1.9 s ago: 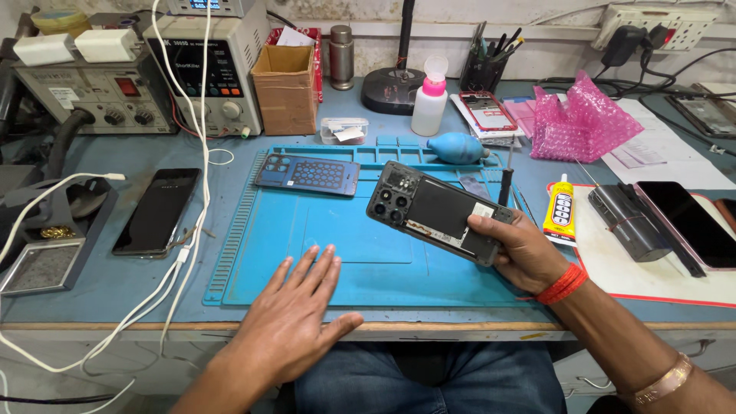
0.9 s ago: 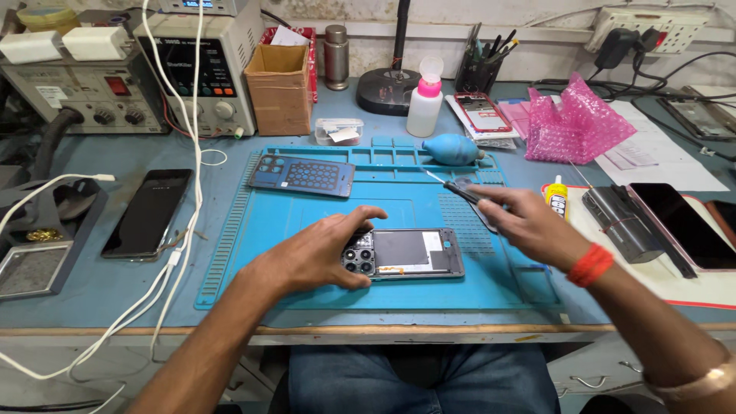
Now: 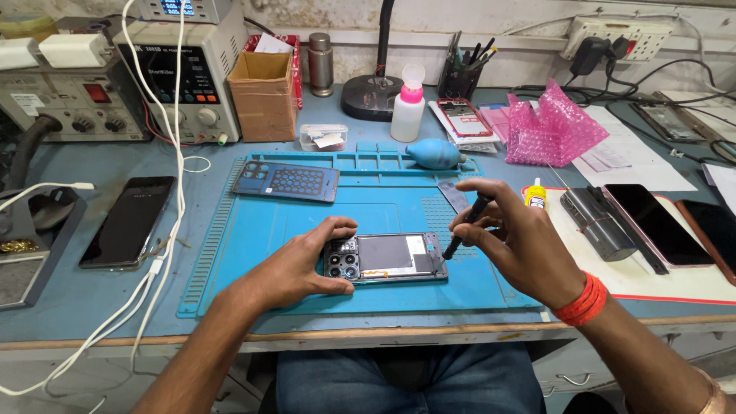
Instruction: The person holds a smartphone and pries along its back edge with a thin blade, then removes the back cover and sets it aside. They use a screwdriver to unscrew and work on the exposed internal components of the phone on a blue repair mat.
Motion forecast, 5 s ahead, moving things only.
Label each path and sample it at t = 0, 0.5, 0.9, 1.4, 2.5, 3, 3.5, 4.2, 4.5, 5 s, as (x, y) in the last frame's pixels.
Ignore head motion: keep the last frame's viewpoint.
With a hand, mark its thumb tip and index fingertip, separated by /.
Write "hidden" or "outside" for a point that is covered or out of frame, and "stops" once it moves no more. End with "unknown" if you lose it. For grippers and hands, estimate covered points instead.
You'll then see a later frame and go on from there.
black precision screwdriver: (462, 231) (458, 230) (451, 227) (455, 231) (449, 232) (449, 230) (459, 228) (458, 236) (454, 238) (450, 240)
right hand: (461, 234)/(463, 186) (451, 233)/(459, 187) (439, 228)/(458, 184) (443, 232)/(461, 188) (438, 240)/(438, 188) (444, 236)/(434, 185) (453, 231)/(461, 215) (449, 244)/(448, 230) (441, 243)/(436, 232) (443, 249)/(436, 238)

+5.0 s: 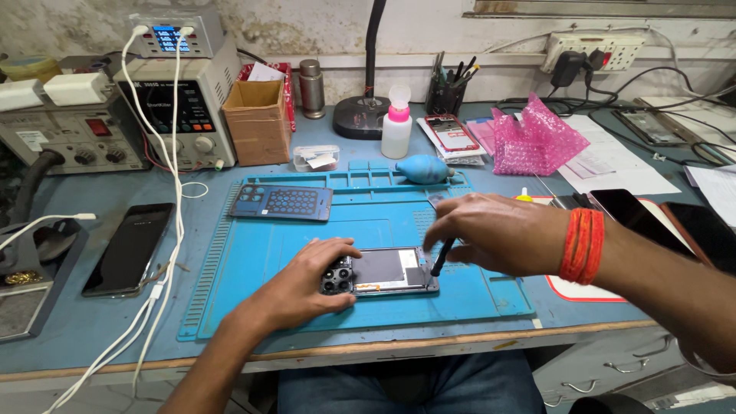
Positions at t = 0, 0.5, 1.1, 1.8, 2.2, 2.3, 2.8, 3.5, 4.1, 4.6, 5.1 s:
left hand: (354, 303)/(360, 255) (416, 303)/(423, 274) (427, 299)/(423, 285) (336, 276)/(332, 270) (289, 285)/(290, 278) (291, 290)/(293, 281) (298, 294)/(295, 285) (298, 295)/(296, 285) (296, 280)/(297, 277) (323, 288)/(321, 269) (399, 303)/(404, 280)
right hand: (437, 261)/(430, 251) (453, 259)/(446, 254) (460, 255)/(448, 245) (454, 254)/(451, 245) (453, 253)/(450, 247) (455, 255)/(447, 249) (450, 254)/(463, 247) (448, 252)/(450, 243) (452, 257)/(459, 251) (448, 258)/(451, 258) (453, 255)/(453, 249)

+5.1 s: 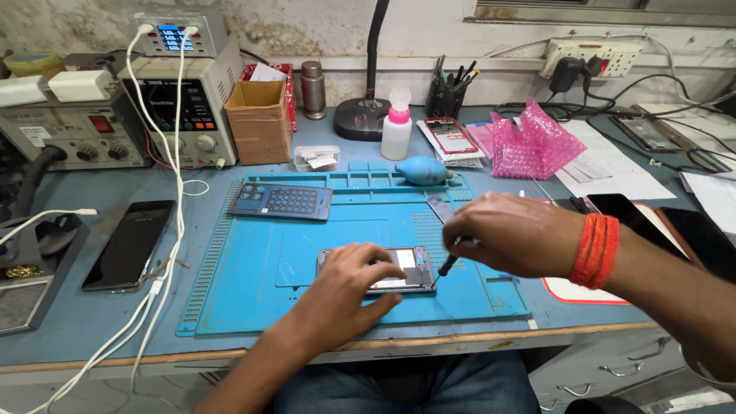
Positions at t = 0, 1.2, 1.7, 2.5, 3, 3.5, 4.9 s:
black precision screwdriver: (453, 256) (444, 233) (439, 233) (435, 231) stops
left hand: (397, 303)/(401, 280) (398, 284)/(391, 275) (311, 281)/(305, 274) (300, 296)/(293, 287) (316, 284)/(314, 274) (413, 273)/(418, 263) (411, 266)/(419, 258)
right hand: (450, 256)/(450, 250) (450, 230)/(443, 220) (444, 225)/(440, 220) (437, 232)/(432, 228) (428, 234)/(436, 224) (425, 236)/(429, 221) (432, 239)/(426, 227)

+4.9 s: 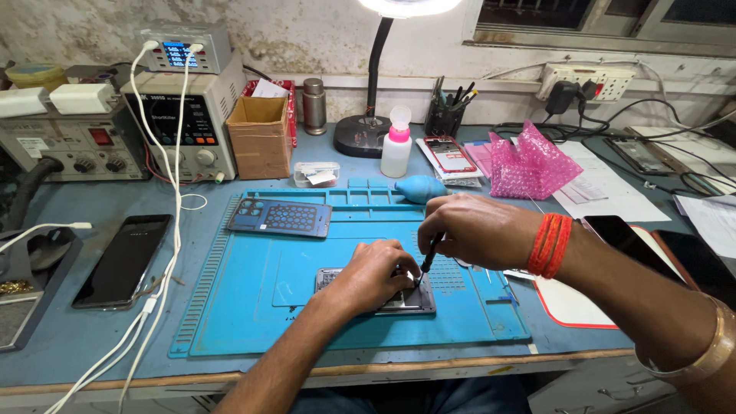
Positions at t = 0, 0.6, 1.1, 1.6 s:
left hand: (409, 285)/(417, 277) (416, 291)/(418, 280) (388, 300)/(386, 295) (304, 302)/(301, 295)
right hand: (431, 258)/(425, 246) (442, 250)/(433, 245) (441, 247)/(437, 240) (431, 238)/(450, 239)

